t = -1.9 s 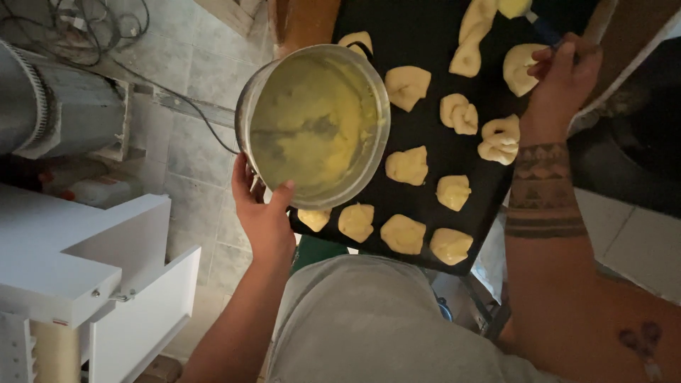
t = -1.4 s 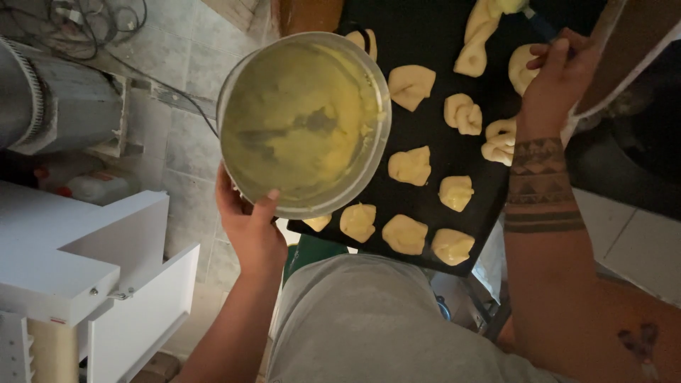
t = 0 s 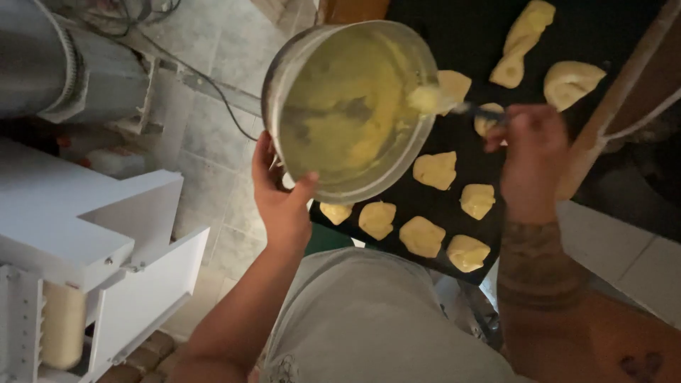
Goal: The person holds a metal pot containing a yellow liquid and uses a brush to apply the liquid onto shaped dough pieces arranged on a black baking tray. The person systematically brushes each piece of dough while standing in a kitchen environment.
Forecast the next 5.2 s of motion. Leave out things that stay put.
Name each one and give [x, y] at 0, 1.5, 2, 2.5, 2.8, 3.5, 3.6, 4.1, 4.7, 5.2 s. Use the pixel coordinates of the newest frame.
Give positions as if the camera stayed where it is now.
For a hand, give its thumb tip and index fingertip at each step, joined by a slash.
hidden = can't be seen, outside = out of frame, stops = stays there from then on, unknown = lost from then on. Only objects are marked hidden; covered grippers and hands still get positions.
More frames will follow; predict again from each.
metal pot of yellow custard: [349, 112] [342, 106] [333, 107] [341, 112] [341, 113] [352, 114] [355, 114] [366, 117] [355, 115] [334, 113]
spoon with blue handle: [466, 109] [505, 103] [542, 92] [545, 88] [545, 95] [478, 119] [444, 124] [416, 138] [406, 153] [474, 110]
left hand: [313, 172]/[264, 137] [324, 167]/[258, 127] [309, 169]/[254, 131] [314, 174]/[261, 134] [315, 174]/[260, 135] [322, 172]/[271, 132] [330, 177]/[272, 133] [339, 186]/[284, 134] [333, 177]/[274, 131] [311, 173]/[251, 138]
right hand: [520, 113]/[512, 115] [554, 119]/[549, 117] [585, 112]/[576, 110] [575, 113]/[569, 110] [582, 116]/[573, 114] [529, 139]/[524, 137] [494, 134]/[489, 130] [449, 145]/[443, 143] [446, 152]/[439, 151] [513, 128]/[508, 126]

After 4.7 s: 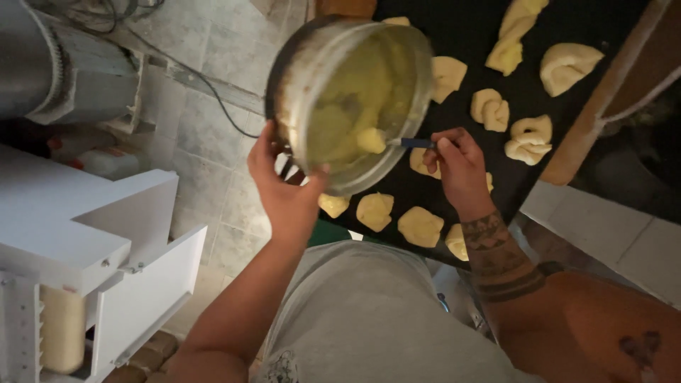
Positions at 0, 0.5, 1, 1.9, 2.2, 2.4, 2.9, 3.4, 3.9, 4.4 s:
metal pot of yellow custard: [349, 104] [327, 103] [221, 88] [227, 90] [235, 90] [243, 89] [254, 92] [295, 92] [346, 105] [372, 115]
spoon with blue handle: [402, 143] [470, 96] [470, 89] [474, 88] [468, 90] [467, 85] [465, 91] [488, 86] [407, 130] [387, 161]
left hand: [328, 168]/[266, 123] [306, 165]/[242, 131] [202, 171]/[177, 148] [207, 168]/[179, 141] [214, 167]/[185, 139] [218, 165]/[190, 138] [227, 162]/[199, 134] [258, 164]/[219, 132] [310, 179]/[248, 128] [332, 192]/[273, 131]
right hand: [442, 140]/[435, 139] [510, 113]/[505, 111] [507, 108]/[501, 105] [508, 110]/[503, 107] [499, 114]/[494, 111] [492, 116]/[492, 114] [478, 124]/[484, 123] [520, 117]/[513, 116] [436, 147]/[430, 149] [427, 168]/[418, 165]

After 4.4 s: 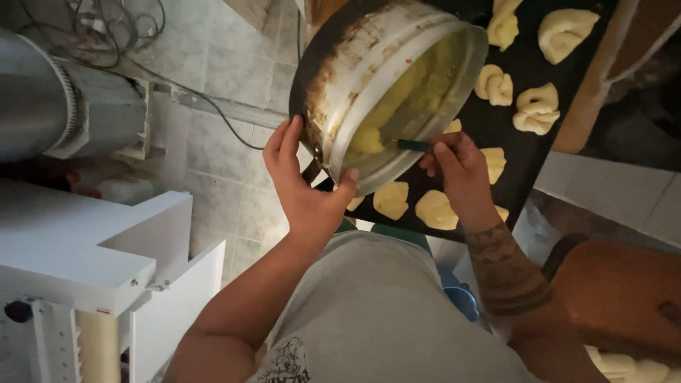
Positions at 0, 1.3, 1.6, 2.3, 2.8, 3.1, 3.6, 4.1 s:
metal pot of yellow custard: [385, 91] [376, 78] [372, 76] [369, 77] [375, 81] [391, 88] [422, 92] [432, 92]
spoon with blue handle: [400, 144] [535, 93] [532, 93] [524, 102] [530, 100] [527, 105] [473, 98] [439, 137]
left hand: [354, 172]/[292, 118] [351, 141]/[293, 104] [349, 142]/[289, 104] [345, 140]/[281, 101] [348, 146]/[287, 103] [357, 148]/[297, 107] [390, 165]/[331, 107] [393, 164]/[344, 105]
right hand: [441, 144]/[432, 143] [577, 106]/[569, 104] [573, 105]/[563, 104] [548, 127]/[546, 125] [558, 127]/[553, 122] [559, 125]/[551, 123] [496, 126]/[497, 118] [481, 139]/[470, 140]

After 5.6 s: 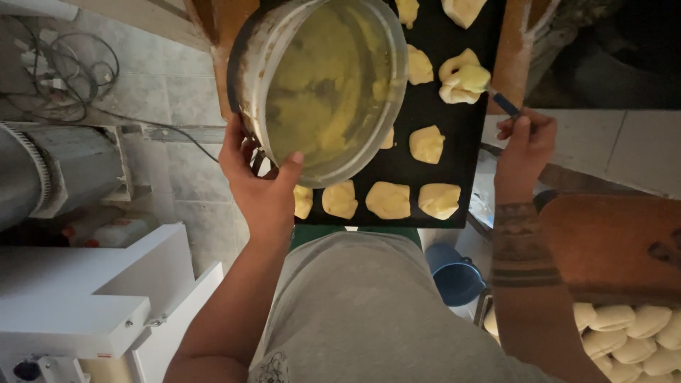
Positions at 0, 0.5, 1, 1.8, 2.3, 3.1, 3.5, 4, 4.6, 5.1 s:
metal pot of yellow custard: [318, 89] [309, 91] [309, 91] [335, 105] [343, 98] [317, 90] [320, 91] [341, 104] [346, 106] [350, 99]
spoon with blue handle: [495, 95] [490, 94] [493, 89] [383, 133] [380, 146] [499, 98] [499, 96] [427, 118] [384, 110] [425, 77]
left hand: [295, 156]/[232, 118] [294, 158]/[218, 121] [287, 164]/[221, 124] [312, 176]/[248, 126] [317, 169]/[252, 118] [298, 151]/[230, 111] [293, 151]/[232, 112] [307, 163]/[247, 120] [309, 172]/[251, 122] [315, 174]/[251, 120]
right hand: [529, 116]/[526, 115] [509, 124]/[510, 119] [517, 123]/[514, 121] [418, 134]/[412, 133] [421, 142]/[414, 140] [529, 122]/[522, 118] [530, 122]/[524, 116] [472, 122]/[467, 117] [408, 134]/[396, 112] [432, 125]/[426, 103]

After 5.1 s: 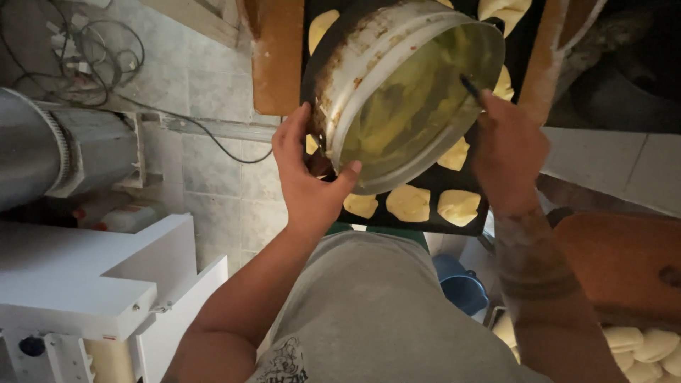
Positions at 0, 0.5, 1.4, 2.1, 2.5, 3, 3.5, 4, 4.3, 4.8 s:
metal pot of yellow custard: [401, 94] [403, 90] [398, 90] [327, 77] [304, 84] [305, 83] [318, 89] [354, 86] [381, 86] [379, 82]
spoon with blue handle: [466, 82] [443, 122] [401, 150] [530, 49] [537, 19] [545, 6] [564, 16] [428, 96] [412, 115] [399, 137]
left hand: [358, 164]/[303, 107] [361, 167]/[307, 109] [363, 160]/[306, 107] [312, 147]/[252, 118] [296, 155]/[235, 133] [296, 154]/[237, 132] [302, 156]/[245, 132] [344, 159]/[273, 126] [363, 164]/[297, 123] [360, 159]/[294, 120]
right hand: [468, 128]/[465, 106] [471, 141]/[467, 134] [440, 147]/[429, 141] [564, 64]/[553, 59] [567, 42]/[559, 32] [568, 41]/[567, 22] [587, 39]/[585, 28] [477, 91]/[465, 87] [449, 105]/[436, 105] [441, 125]/[429, 124]

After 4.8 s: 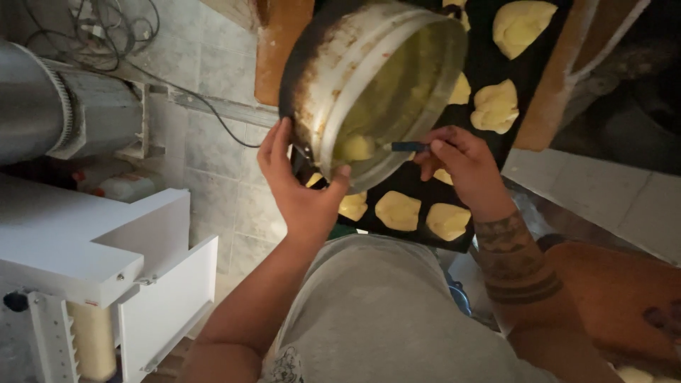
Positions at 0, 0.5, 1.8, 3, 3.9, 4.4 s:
metal pot of yellow custard: [371, 91] [324, 100] [258, 109] [148, 102] [242, 132] [287, 203]
spoon with blue handle: [392, 147] [559, 58] [381, 113] [478, 100] [540, 210] [579, 241]
left hand: [344, 167]/[280, 120] [305, 166]/[247, 131] [241, 174]/[178, 152] [124, 173]/[103, 143] [204, 190]/[180, 150] [260, 277]/[231, 236]
right hand: [435, 141]/[423, 138] [589, 87]/[584, 83] [434, 116]/[426, 110] [506, 150]/[500, 135] [566, 267]/[562, 252] [613, 290]/[605, 270]

